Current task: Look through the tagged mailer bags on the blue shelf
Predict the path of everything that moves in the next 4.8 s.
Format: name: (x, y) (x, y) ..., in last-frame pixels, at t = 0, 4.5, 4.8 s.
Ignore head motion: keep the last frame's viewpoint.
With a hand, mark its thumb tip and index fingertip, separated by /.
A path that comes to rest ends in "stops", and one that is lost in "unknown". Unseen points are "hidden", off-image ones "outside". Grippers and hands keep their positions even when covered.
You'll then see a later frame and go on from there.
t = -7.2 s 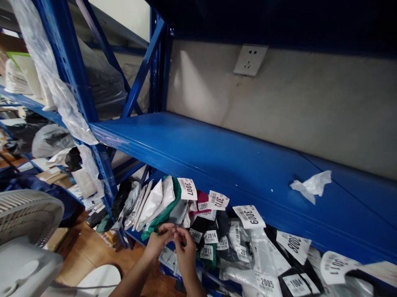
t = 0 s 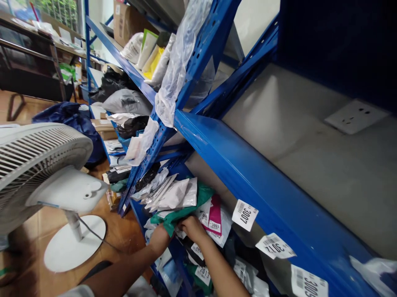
green mailer bag: (183, 211) (193, 206) (193, 206)
left hand: (172, 228)/(177, 227) (159, 258)/(159, 267) (164, 246)/(170, 249)
right hand: (183, 226)/(176, 228) (228, 177)/(225, 185) (217, 180)/(212, 198)

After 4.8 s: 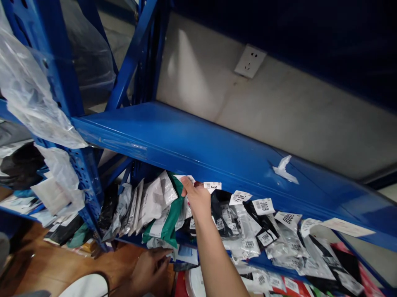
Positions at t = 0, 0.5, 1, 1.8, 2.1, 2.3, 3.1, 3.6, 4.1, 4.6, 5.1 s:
white label 3007: (213, 186) (213, 186) (213, 186) (213, 186) (213, 186) (214, 191) (176, 213) (176, 215) (180, 217) stops
green mailer bag: (169, 219) (178, 208) (184, 197) (184, 195) (183, 194) (182, 197) (168, 192) stops
small white mailer bag: (167, 190) (167, 190) (171, 191) (171, 191) (171, 190) (171, 190) (163, 184) stops
left hand: (168, 257)/(175, 252) (176, 237)/(182, 225) (173, 216)/(176, 208) (173, 214)/(177, 203) (172, 215)/(176, 203) (168, 215)/(174, 202) (157, 222)/(167, 200) (155, 226)/(161, 200) (155, 226)/(163, 202) stops
right hand: (180, 175)/(184, 194) (189, 218)/(185, 219) unknown

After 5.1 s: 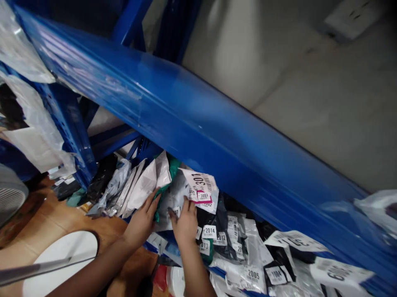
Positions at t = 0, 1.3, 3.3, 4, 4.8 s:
white label 3008: outside outside (154, 220) (159, 231) (159, 231)
white label 3009: (340, 273) (340, 273) (340, 273) (340, 273) (209, 223)
green mailer bag: (166, 183) (177, 197) (171, 225) stops
small white mailer bag: (163, 170) (166, 179) stops
left hand: (146, 218)/(161, 192) (155, 211)/(172, 196) (152, 234)/(159, 222) (152, 243)/(162, 233) (161, 196)/(169, 188)
right hand: (177, 208)/(185, 197) (195, 197)/(197, 188) (162, 221)/(160, 226) (322, 292)/(307, 266) unknown

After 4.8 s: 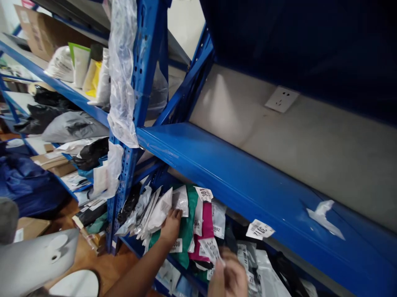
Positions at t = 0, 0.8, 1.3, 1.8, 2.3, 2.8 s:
white label 3009: (217, 236) (179, 229) (181, 222) stops
white label starting 301: (204, 194) (204, 194) (204, 194) (204, 194) (185, 206) (180, 271)
small white mailer bag: (180, 201) (181, 213) (181, 209) stops
left hand: (176, 218)/(182, 211) (179, 240)/(185, 225) (178, 242)/(182, 226) (179, 240)/(178, 221) (171, 231)/(176, 216) (181, 270)/(182, 274)

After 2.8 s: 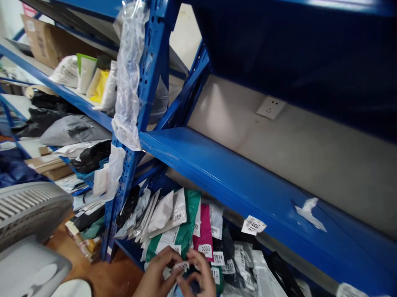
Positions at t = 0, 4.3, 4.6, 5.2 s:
white label 3012: (253, 225) (253, 225) (253, 225) (183, 231)
left hand: (181, 266)/(182, 270) (151, 224)/(152, 231) (152, 223)/(151, 231) (146, 239)/(145, 223)

